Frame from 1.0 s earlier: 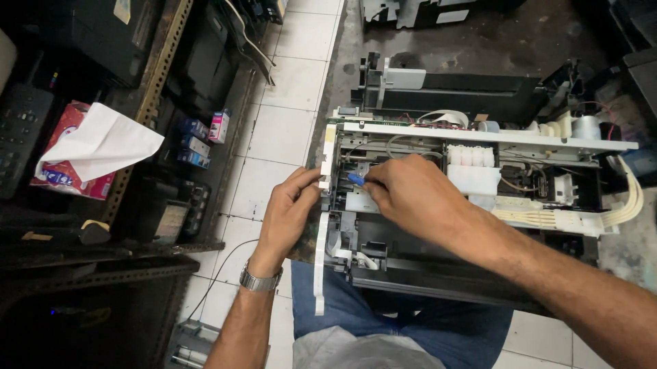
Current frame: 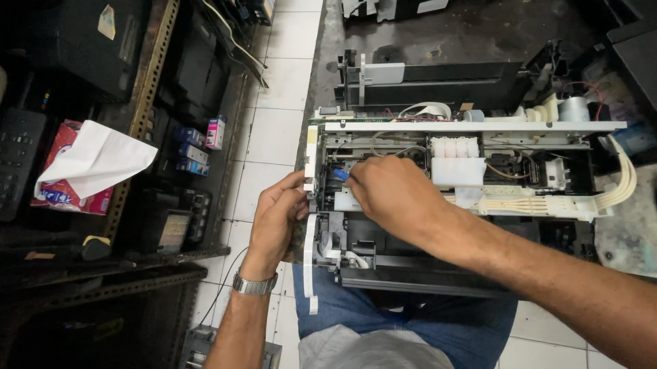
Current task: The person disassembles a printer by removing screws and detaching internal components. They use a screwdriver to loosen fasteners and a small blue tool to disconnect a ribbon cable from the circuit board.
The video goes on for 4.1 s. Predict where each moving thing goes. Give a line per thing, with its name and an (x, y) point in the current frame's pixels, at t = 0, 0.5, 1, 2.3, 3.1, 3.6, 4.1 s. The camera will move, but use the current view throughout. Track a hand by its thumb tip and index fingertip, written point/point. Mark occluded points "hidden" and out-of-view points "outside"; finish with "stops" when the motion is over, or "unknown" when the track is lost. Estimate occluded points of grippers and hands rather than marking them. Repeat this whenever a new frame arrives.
small blue screwdriver: (342, 175) (335, 176) (329, 177) (331, 177) (332, 178) (419, 177) (416, 236)
left hand: (304, 193)/(318, 172) (296, 187)/(317, 170) (291, 190)/(308, 173) (311, 175)/(293, 136) (311, 174)/(305, 169) (314, 140)/(298, 154) (315, 140)/(298, 153)
right hand: (355, 182)/(355, 181) (342, 188)/(351, 188) (339, 185)/(347, 181) (340, 187)/(350, 182) (339, 194)/(352, 188) (429, 205)/(430, 198) (425, 250)/(429, 236)

